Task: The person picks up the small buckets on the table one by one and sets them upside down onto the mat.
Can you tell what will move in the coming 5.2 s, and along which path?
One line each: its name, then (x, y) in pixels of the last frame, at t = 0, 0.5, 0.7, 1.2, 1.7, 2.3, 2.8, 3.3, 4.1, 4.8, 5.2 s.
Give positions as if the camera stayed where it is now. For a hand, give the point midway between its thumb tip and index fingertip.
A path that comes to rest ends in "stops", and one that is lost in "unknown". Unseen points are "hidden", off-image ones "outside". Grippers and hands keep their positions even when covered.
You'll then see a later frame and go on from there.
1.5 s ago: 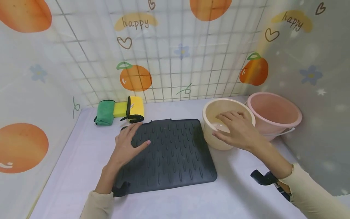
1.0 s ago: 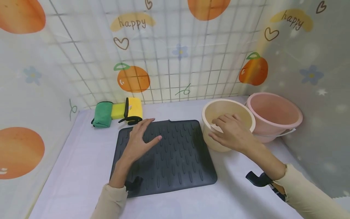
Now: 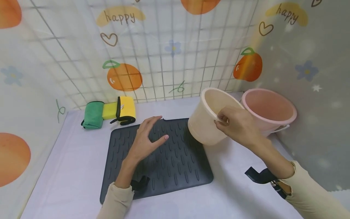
small cream plastic bucket: (213, 116) (198, 117) (192, 118) (184, 119) (178, 120) (148, 122) (134, 127) (116, 130) (94, 134) (72, 139) (85, 140)
left hand: (163, 126) (163, 124) (164, 124) (162, 120) (156, 121) (124, 124) (107, 130) (91, 134) (66, 139) (46, 136) (64, 128)
right hand: (216, 122) (214, 118) (212, 117) (206, 119) (203, 120) (198, 133) (190, 144) (189, 153) (189, 165) stops

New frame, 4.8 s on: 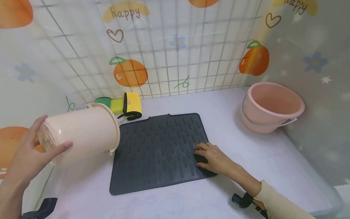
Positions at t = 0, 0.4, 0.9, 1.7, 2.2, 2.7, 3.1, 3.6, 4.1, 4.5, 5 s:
small cream plastic bucket: (82, 133) (94, 134) (108, 134) (121, 131) (125, 131) stops
left hand: (58, 130) (75, 122) (96, 117) (121, 108) (132, 109) (134, 106) (152, 118) (159, 132) (165, 145) (168, 152) (169, 158)

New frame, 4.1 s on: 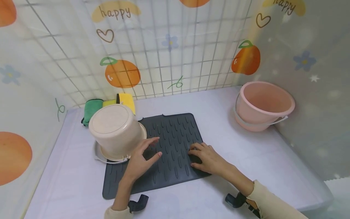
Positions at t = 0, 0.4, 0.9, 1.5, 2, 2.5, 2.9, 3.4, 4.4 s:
small pink plastic bucket: (264, 106) (264, 106) (264, 106) (264, 106) (264, 106) (264, 106) (264, 105) (252, 98) (224, 103)
left hand: (159, 146) (162, 153) (163, 159) (163, 161) unknown
right hand: (189, 160) (189, 160) (192, 154) (212, 128) (236, 110) (246, 107) (251, 107) (253, 101) (242, 98)

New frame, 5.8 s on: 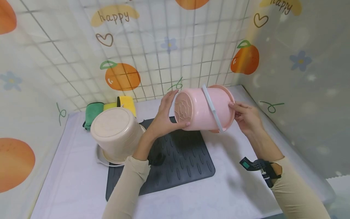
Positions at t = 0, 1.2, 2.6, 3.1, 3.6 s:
small pink plastic bucket: (204, 109) (178, 111) (171, 117) (170, 120) (167, 120)
left hand: (183, 107) (170, 102) (166, 105) (168, 107) (171, 107)
right hand: (228, 103) (205, 131) (193, 164) stops

